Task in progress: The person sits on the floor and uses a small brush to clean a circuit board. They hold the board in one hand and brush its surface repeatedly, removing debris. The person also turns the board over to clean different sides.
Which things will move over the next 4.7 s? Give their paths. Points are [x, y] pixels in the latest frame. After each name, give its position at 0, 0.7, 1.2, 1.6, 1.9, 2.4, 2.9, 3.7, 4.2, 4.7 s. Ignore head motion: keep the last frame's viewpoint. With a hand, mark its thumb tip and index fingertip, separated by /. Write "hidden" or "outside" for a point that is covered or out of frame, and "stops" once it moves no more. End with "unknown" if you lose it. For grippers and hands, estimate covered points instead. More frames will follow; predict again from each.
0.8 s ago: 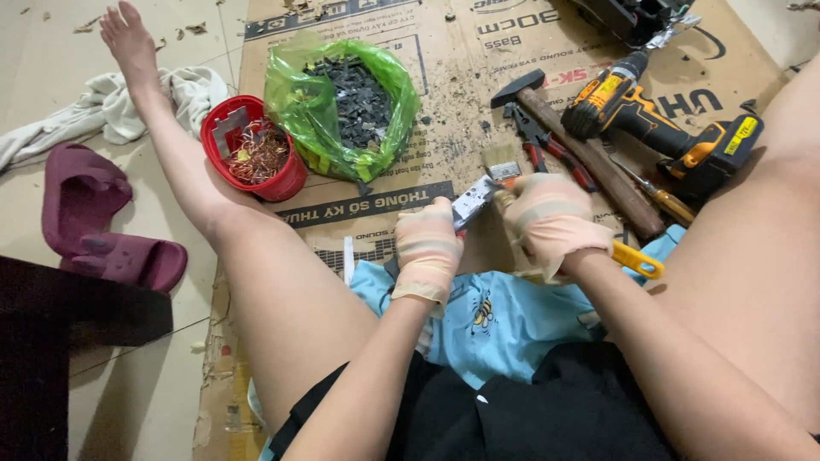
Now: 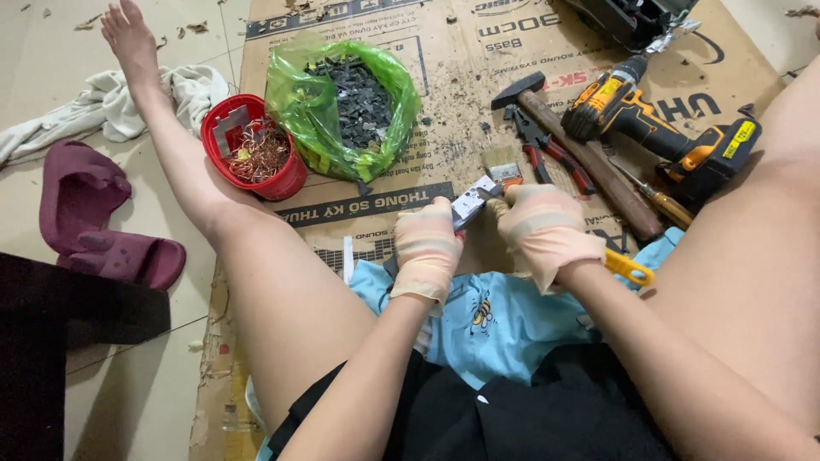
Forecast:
yellow-handled utility knife: [623, 265] [617, 252] [611, 249] [612, 253] [616, 263] [610, 262] [589, 269] [598, 250] [614, 243] [680, 208]
right hand: [507, 208]/[507, 212] [502, 189]/[506, 199] [489, 191]/[499, 201] [489, 199]/[500, 204] [486, 196]/[504, 209] [478, 198]/[499, 213] [468, 207]/[482, 218] [483, 197]/[490, 203] [464, 204]/[477, 208] [558, 169]/[569, 173]

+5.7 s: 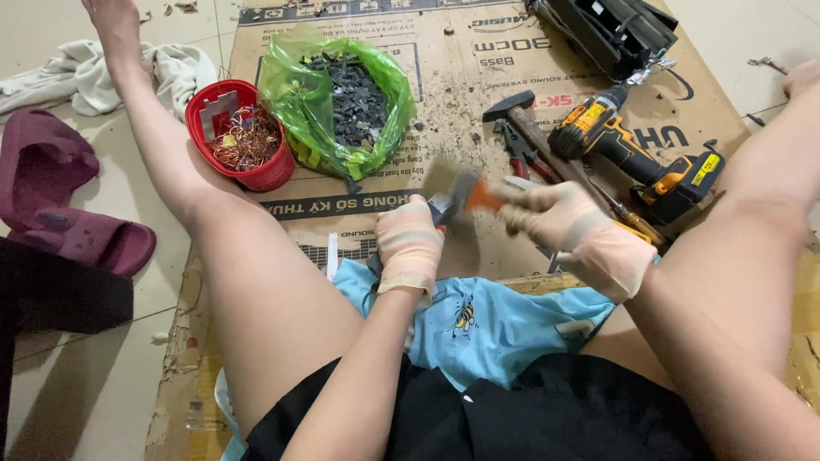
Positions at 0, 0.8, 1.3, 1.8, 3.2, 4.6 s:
orange-handled paintbrush: [484, 196] [510, 165] [487, 200] [506, 175] [553, 149] [524, 194]
right hand: [499, 212]/[506, 193] [507, 189]/[494, 174] [504, 217]/[491, 202] [518, 207]/[510, 184] [553, 188]/[557, 150] [528, 199]/[515, 188]

